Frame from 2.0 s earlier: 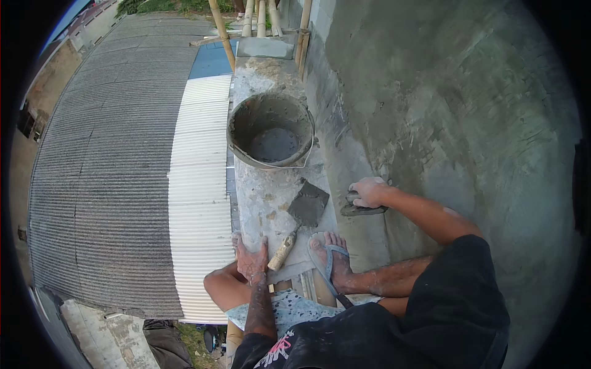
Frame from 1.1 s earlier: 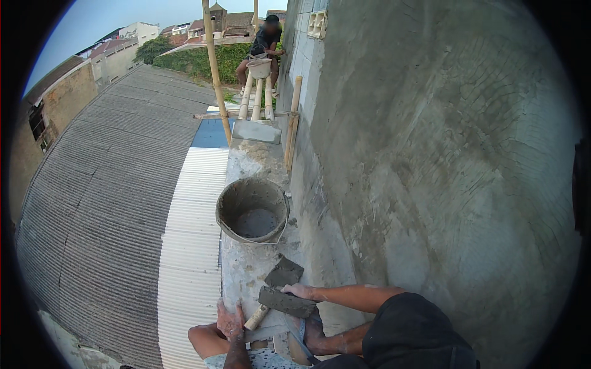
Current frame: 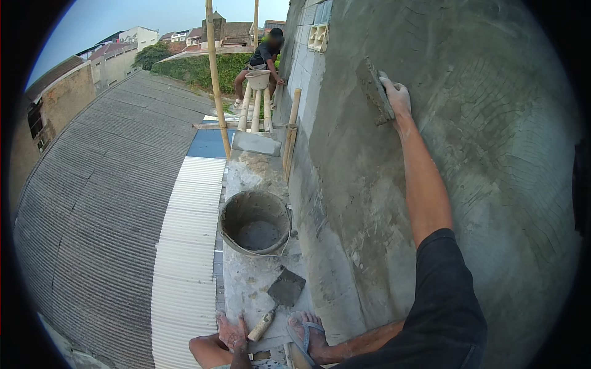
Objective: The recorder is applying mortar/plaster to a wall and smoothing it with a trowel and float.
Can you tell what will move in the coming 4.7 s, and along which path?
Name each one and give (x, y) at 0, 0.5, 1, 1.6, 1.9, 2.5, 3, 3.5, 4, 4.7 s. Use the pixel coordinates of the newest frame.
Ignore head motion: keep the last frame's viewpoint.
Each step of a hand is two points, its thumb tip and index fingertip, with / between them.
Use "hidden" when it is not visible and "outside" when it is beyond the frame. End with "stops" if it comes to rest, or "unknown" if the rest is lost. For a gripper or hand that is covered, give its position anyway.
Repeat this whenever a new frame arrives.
mortar-covered rectangular plastering float: (375, 91) (372, 89) (375, 82) (381, 67) (377, 57) (365, 94) (354, 146) (415, 5) (382, 77) (282, 302)
right hand: (380, 77)/(386, 84) (371, 76)/(383, 82) (372, 70)/(382, 79) (382, 53)/(388, 67) (382, 44)/(395, 58) (369, 80)/(383, 88) (357, 130)/(358, 141) outside/(421, 7) (396, 64)/(389, 80) (278, 288)/(276, 299)

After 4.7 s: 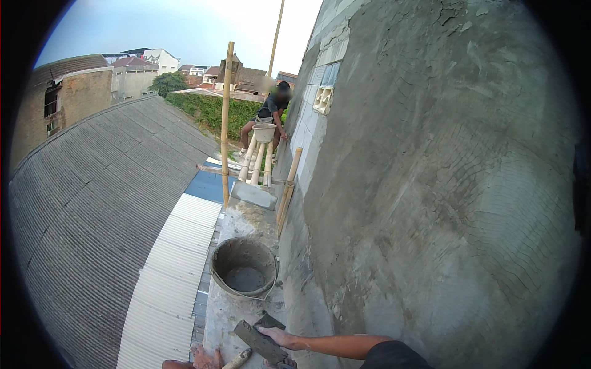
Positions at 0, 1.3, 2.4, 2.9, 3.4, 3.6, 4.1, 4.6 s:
mortar-covered rectangular plastering float: (260, 342) (258, 354) (259, 353) (259, 355) (253, 356) (250, 357) (248, 357) (256, 336)
left hand: (221, 352)/(206, 351) (216, 351)/(199, 344) (216, 351)/(201, 346) (219, 351)/(203, 349) (215, 350)/(201, 345) (215, 349)/(202, 347) (213, 347)/(200, 346) (213, 328)/(200, 327)
right hand: (258, 328)/(255, 339) (255, 341)/(255, 354) (257, 340)/(257, 354) (255, 341)/(257, 354) (252, 341)/(255, 356) (249, 342)/(253, 356) (247, 343)/(251, 356) (258, 321)/(250, 332)

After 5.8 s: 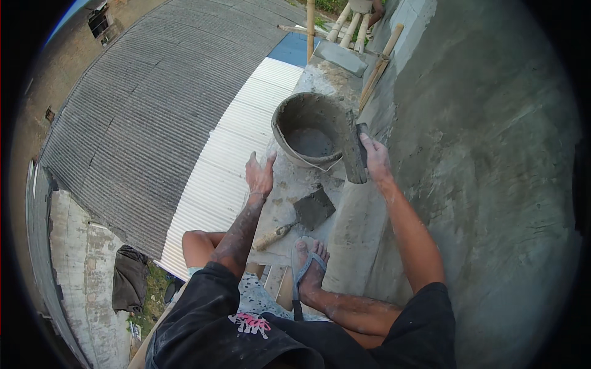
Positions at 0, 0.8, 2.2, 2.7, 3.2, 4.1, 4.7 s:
mortar-covered rectangular plastering float: (354, 149) (309, 139) (327, 159) (308, 191) (309, 159) (303, 174) (367, 122)
mortar bucket with wire handle: (312, 129) (320, 163) (325, 174) (317, 178) (311, 162) (320, 168) (313, 151)
left hand: (273, 155)/(251, 153) (288, 194)/(278, 175) (297, 200)/(285, 179) (293, 206)/(291, 197) (294, 201)/(291, 193) (311, 214)/(311, 204) (302, 189)/(293, 177)
right hand: (362, 135)/(354, 144) (303, 152)/(306, 145) (331, 159)/(333, 157) (312, 172)/(308, 176) (319, 146)/(310, 145) (310, 158)/(300, 159) (371, 121)/(359, 118)

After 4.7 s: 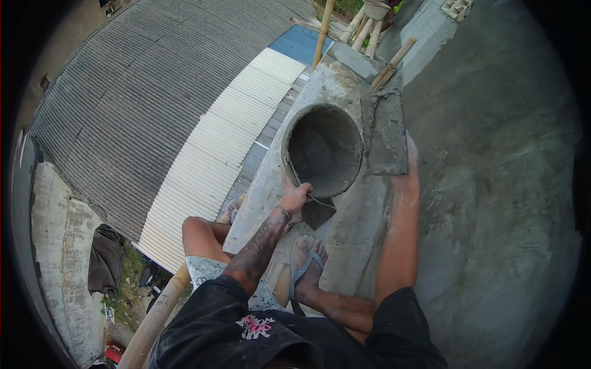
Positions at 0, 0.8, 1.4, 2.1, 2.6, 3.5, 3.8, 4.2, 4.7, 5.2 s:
mortar-covered rectangular plastering float: (387, 134) (327, 180) (330, 160) (411, 174) (422, 147) (416, 154) (392, 198) (422, 151) (376, 212) (384, 208)
mortar bucket with wire handle: (322, 151) (323, 154) (309, 136) stops
left hand: (309, 188)/(299, 174) (301, 188)/(282, 152) (286, 158)/(287, 151) (257, 172)/(236, 168) (262, 183)/(251, 186) stops
right hand: (391, 133)/(379, 129) (328, 167)/(332, 161) (344, 151)/(333, 151) (411, 169)/(418, 164) (422, 146)/(430, 143) (415, 154)/(419, 150) (397, 193)/(401, 190) (428, 144)/(432, 144) (381, 197)/(387, 194) (391, 198)/(394, 196)

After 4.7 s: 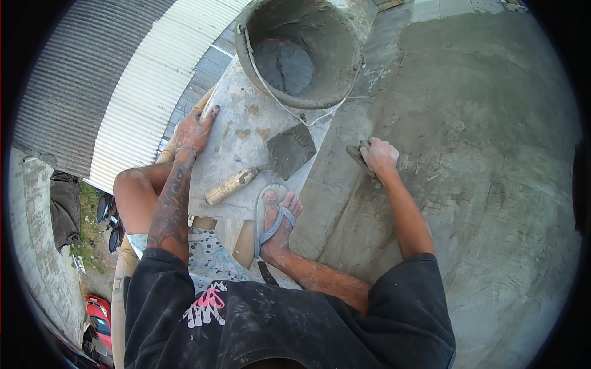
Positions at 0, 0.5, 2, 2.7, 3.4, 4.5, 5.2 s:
mortar-covered rectangular plastering float: (360, 157) (370, 155) (359, 164) (352, 149) (374, 162) (433, 132) (402, 152)
right hand: (369, 142)/(376, 139) (382, 146)/(385, 143) (372, 155)/(375, 152) (364, 143)/(365, 141) (389, 159)/(390, 155) (440, 134)/(443, 130) (403, 154)/(405, 148)

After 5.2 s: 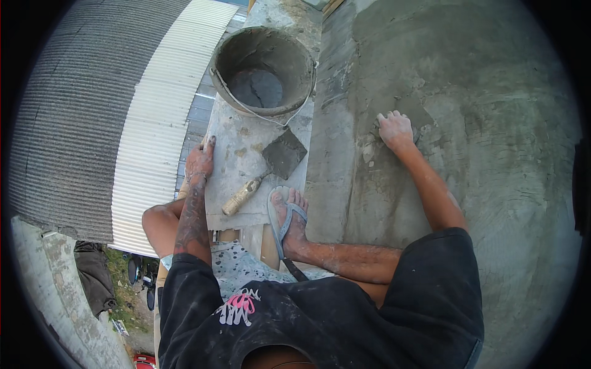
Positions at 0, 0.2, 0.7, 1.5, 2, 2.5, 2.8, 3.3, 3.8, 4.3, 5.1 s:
mortar-covered rectangular plastering float: (380, 127) (360, 158) (389, 99) (374, 140) (399, 106) (348, 151) (386, 144) (402, 96) (344, 151) (366, 98) (406, 85)
right hand: (382, 128)/(382, 123) (368, 148)/(371, 145) (395, 95)/(397, 90) (378, 138)/(379, 137) (406, 106)/(410, 96) (357, 146)/(358, 139) (362, 135)/(363, 128) (405, 98)/(408, 90) (349, 144)/(352, 139) (372, 85)/(361, 93) (419, 79)/(401, 77)

